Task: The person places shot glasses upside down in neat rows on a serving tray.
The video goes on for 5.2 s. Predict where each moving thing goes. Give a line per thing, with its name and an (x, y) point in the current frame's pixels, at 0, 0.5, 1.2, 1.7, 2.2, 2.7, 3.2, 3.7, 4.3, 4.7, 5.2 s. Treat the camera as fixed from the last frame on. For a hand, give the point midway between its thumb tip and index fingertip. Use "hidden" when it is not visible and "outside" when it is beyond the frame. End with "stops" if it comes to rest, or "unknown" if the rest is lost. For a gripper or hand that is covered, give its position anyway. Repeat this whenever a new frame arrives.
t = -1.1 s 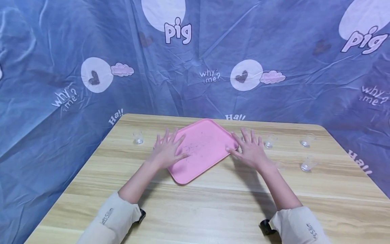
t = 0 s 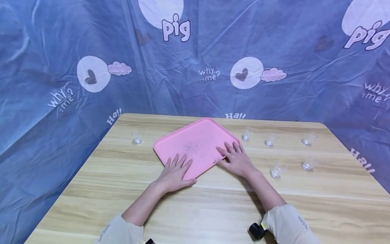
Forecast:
left hand: (197, 171) (191, 170) (194, 168) (191, 166) (187, 167) (186, 158) (175, 156) stops
right hand: (222, 156) (220, 160) (227, 156) (226, 159) (226, 162) (234, 152) (236, 153) (237, 158) (238, 159) (242, 152) (243, 151)

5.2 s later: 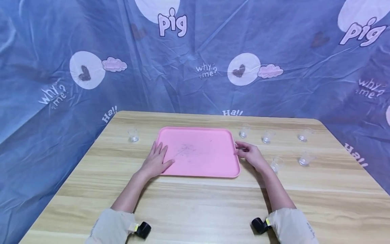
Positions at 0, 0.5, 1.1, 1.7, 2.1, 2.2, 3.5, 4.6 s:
clear shot glass: (133, 136) (133, 136) (133, 136) (134, 135) (134, 136) (135, 136) (140, 134) (157, 126)

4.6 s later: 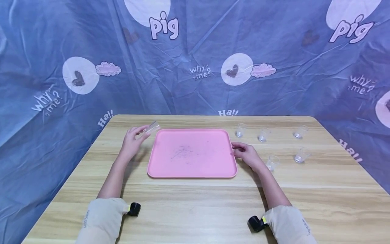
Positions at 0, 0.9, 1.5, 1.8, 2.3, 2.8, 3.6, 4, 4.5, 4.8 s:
clear shot glass: (152, 129) (158, 138) (160, 142) (160, 144) stops
left hand: (150, 130) (158, 130) (163, 135) (163, 137) (163, 140) (162, 141) (152, 145) (155, 148) stops
right hand: (237, 148) (237, 148) (237, 148) (237, 149) (238, 148) (237, 149) (237, 149) (237, 149) (239, 145) (254, 136)

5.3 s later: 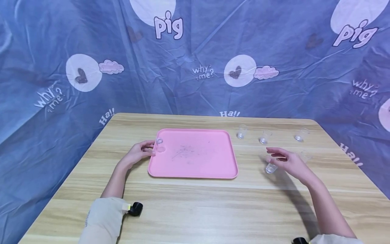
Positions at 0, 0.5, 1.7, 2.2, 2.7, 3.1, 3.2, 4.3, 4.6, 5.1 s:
clear shot glass: (271, 166) (272, 167) (269, 164) (256, 155) (236, 149) (221, 143) (219, 143) (193, 141) (190, 141) (184, 138)
right hand: (273, 155) (271, 167) (271, 167) (259, 158) (239, 152) (225, 147) (223, 147) (198, 145) (193, 145) (192, 142)

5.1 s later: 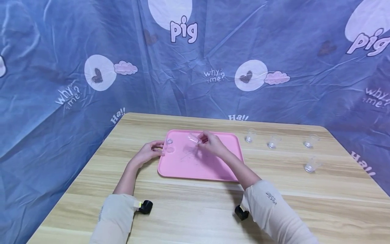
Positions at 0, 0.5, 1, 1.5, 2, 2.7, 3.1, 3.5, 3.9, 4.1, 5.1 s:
clear shot glass: (194, 140) (190, 142) (187, 144) (181, 144) stops
right hand: (202, 143) (197, 139) (188, 138) (181, 140) (179, 142) (186, 136) (211, 131) (237, 126) (255, 125) (257, 126) (256, 138)

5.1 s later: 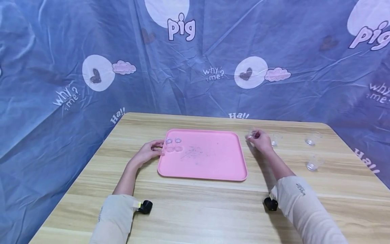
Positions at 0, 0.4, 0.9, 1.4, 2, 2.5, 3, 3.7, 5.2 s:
clear shot glass: (251, 135) (251, 135) (251, 135) (251, 133) (239, 130) (223, 131) (207, 133) (198, 136) (189, 144)
right hand: (256, 136) (256, 137) (256, 137) (256, 137) (242, 134) (226, 134) (209, 135) (203, 140) (191, 139)

